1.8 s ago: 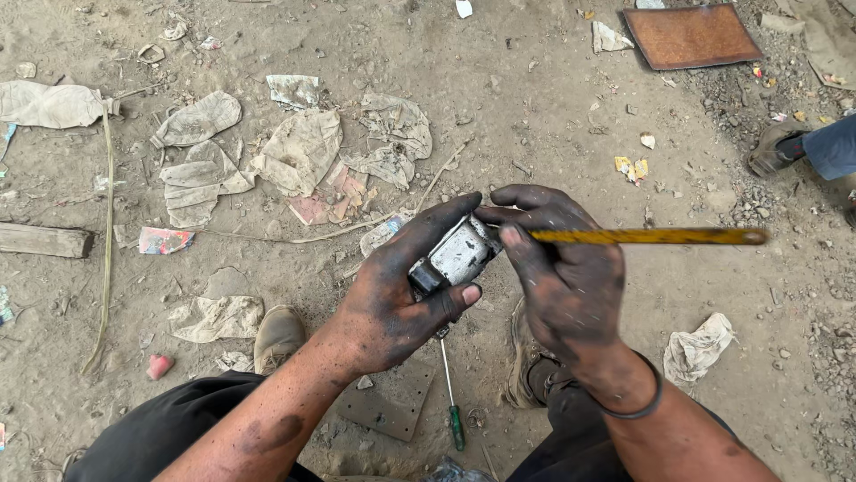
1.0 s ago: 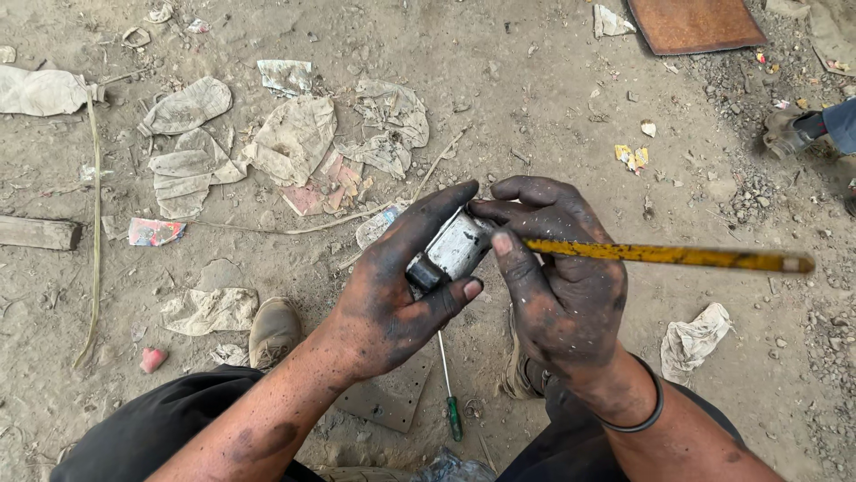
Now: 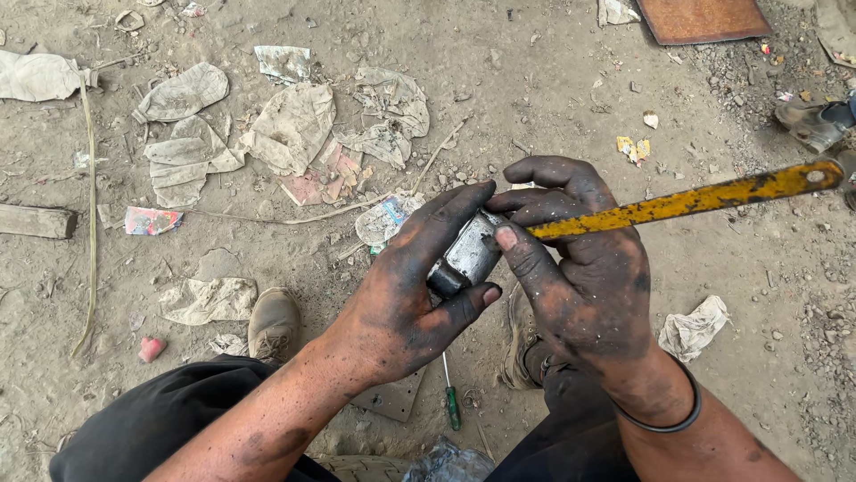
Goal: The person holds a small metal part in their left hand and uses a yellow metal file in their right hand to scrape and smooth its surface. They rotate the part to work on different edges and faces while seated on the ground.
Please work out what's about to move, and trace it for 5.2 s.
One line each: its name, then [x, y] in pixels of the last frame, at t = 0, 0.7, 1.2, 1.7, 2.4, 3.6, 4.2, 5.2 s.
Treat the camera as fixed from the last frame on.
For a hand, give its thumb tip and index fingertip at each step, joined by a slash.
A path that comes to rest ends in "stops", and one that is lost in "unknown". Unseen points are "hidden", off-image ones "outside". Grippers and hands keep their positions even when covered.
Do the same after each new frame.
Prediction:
small silver metal part: [468, 253] [455, 248] [447, 235] [448, 227] [433, 225] [467, 251] [469, 266] [477, 267]
yellow metal file blade: [669, 206] [647, 220] [618, 246] [601, 232] [571, 253] [705, 256] [649, 267] [646, 237]
left hand: [497, 301]/[483, 189] [485, 288]/[474, 190] [479, 268]/[456, 175] [473, 261]/[447, 168] [460, 245]/[434, 164] [480, 295]/[485, 219] [507, 307]/[507, 234] [493, 312]/[488, 260]
right hand: [504, 241]/[500, 222] [511, 234]/[504, 234] [513, 227]/[507, 218] [503, 221]/[492, 201] [479, 222]/[473, 228] [503, 275]/[509, 260] [482, 260]/[489, 245] [499, 242]/[501, 224]

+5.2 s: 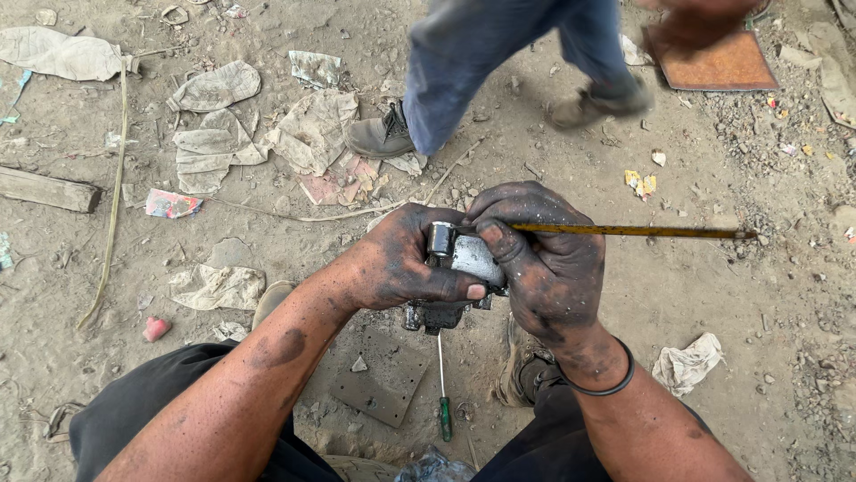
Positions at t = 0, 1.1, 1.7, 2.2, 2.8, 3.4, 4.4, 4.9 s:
small silver metal part: [468, 257] [472, 267] [472, 257] [471, 265] [474, 261] [458, 258] [478, 265] [482, 273]
yellow metal file blade: [609, 230] [605, 237] [610, 217] [602, 252] [598, 232] [592, 289] [629, 260] [625, 249]
left hand: [478, 296]/[479, 254] [480, 299]/[483, 258] [482, 291]/[484, 256] [478, 300]/[481, 261] [479, 295]/[481, 255] [472, 296]/[480, 253] [488, 304]/[493, 259] [490, 309]/[492, 280]
right hand: [486, 227]/[489, 212] [482, 257]/[476, 252] [494, 225]/[490, 220] [483, 248]/[478, 237] [489, 242]/[483, 239] [465, 278]/[469, 257] [481, 250]/[486, 240] [485, 262]/[483, 255]

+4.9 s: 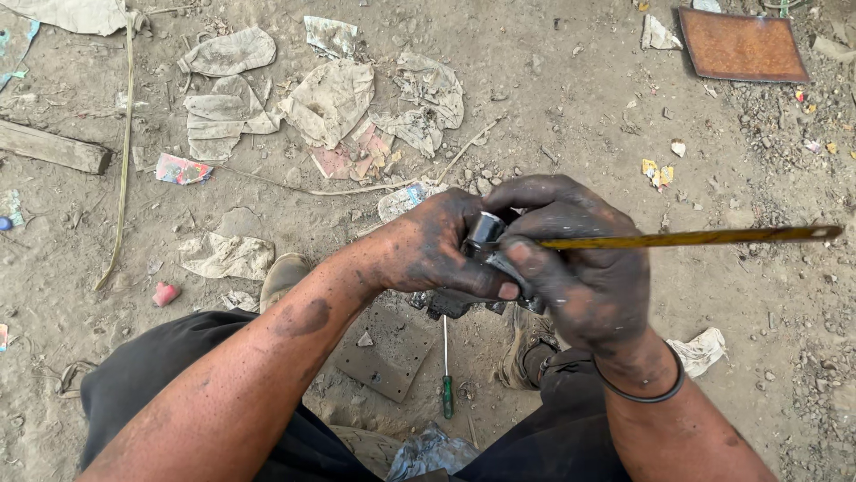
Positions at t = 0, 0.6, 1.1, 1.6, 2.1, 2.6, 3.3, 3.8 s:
small silver metal part: [500, 257] [509, 256] [510, 253] [513, 252] [520, 265] [523, 258] [526, 264] [527, 265]
yellow metal file blade: [669, 240] [682, 240] [681, 231] [683, 218] [682, 234] [680, 227] [683, 234] [678, 225]
left hand: [508, 295]/[509, 266] [513, 295]/[526, 257] [516, 293]/[527, 255] [517, 291]/[520, 260] [516, 303]/[532, 262] [525, 298]/[533, 262] [524, 301]/[543, 254] [522, 307]/[530, 260]
right hand: [511, 246]/[508, 239] [527, 215]/[525, 213] [534, 202]/[530, 204] [529, 207]/[525, 208] [534, 232]/[528, 233] [530, 213]/[528, 216] [528, 224]/[523, 231] [523, 229]/[522, 230]

